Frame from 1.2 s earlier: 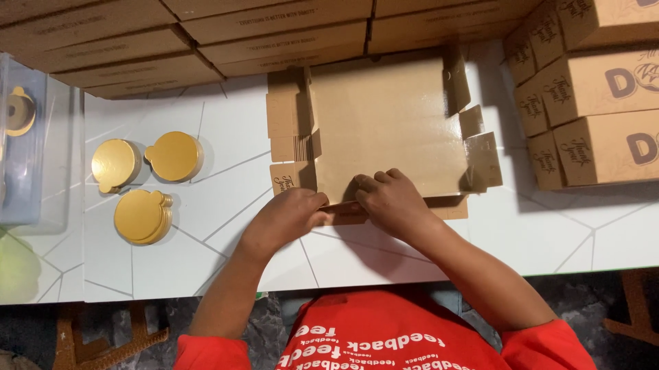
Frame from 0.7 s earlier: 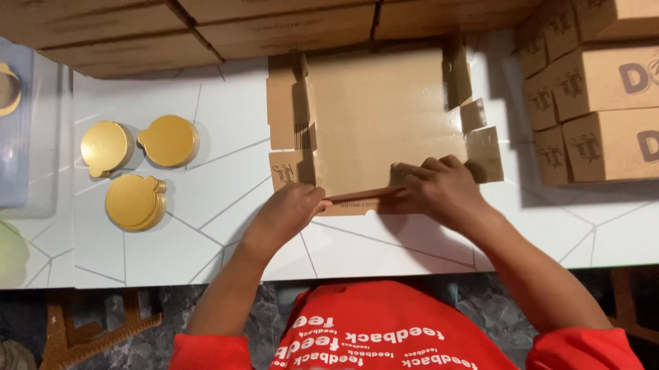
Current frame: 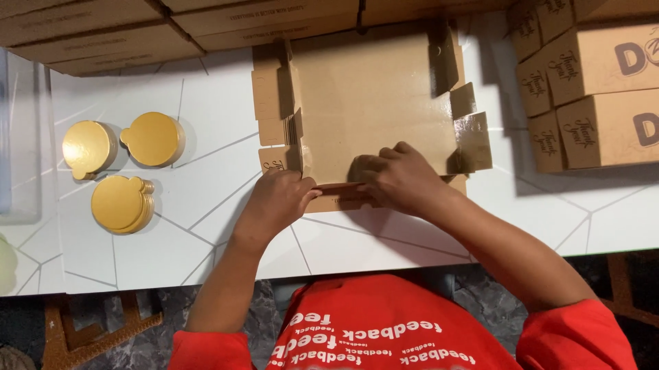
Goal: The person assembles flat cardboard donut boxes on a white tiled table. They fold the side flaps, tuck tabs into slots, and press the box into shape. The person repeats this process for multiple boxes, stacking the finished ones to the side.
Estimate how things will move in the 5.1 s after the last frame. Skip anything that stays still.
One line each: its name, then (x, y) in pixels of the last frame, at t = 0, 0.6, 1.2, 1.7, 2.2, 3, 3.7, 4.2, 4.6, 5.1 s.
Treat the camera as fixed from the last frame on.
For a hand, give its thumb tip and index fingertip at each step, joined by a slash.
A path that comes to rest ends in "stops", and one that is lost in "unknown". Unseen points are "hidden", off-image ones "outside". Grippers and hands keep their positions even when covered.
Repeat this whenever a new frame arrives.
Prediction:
unfolded brown cardboard donut box: (371, 109) (369, 108) (370, 109) (370, 108) (371, 110) (373, 113) (368, 113) (357, 114) (354, 114) (350, 115)
left hand: (315, 196)/(307, 188) (312, 197)/(306, 190) (307, 199)/(305, 192) (304, 199)/(303, 195) (305, 202)/(304, 196) (321, 191)/(295, 167) (362, 201)/(355, 181) (346, 193)/(352, 189) (343, 190)/(348, 192) (357, 196)/(365, 183)
right hand: (368, 192)/(369, 179) (387, 184)/(387, 179) (366, 190)/(362, 185) (343, 188)/(339, 185) (405, 182)/(392, 178) (435, 182)/(423, 181) (411, 182)/(402, 176) (416, 184)/(416, 184) (396, 184)/(396, 190) (408, 186)/(401, 187)

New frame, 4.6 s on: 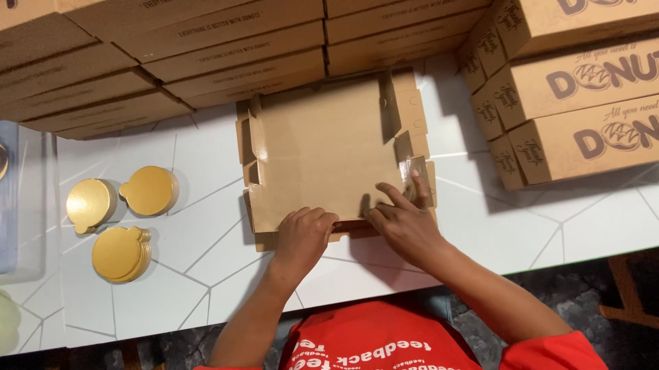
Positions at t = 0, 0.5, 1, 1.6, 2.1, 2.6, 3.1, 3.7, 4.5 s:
unfolded brown cardboard donut box: (328, 152) (325, 153) (317, 156) (317, 157) (318, 157) (314, 155) stops
left hand: (325, 222)/(330, 224) (340, 226)/(346, 214) (354, 223)/(354, 214) (379, 220)/(372, 219) (390, 217)/(382, 198) (390, 186)/(396, 186) (388, 187)/(396, 188) (387, 183)/(393, 186) (393, 189)/(397, 188)
right hand: (373, 212)/(374, 218) (384, 213)/(378, 215) (413, 211)/(410, 194) (403, 212)/(420, 191) (417, 222)/(409, 197) (422, 203)/(424, 199) (422, 191)/(423, 179) (418, 189)/(422, 179) (405, 194)/(405, 194)

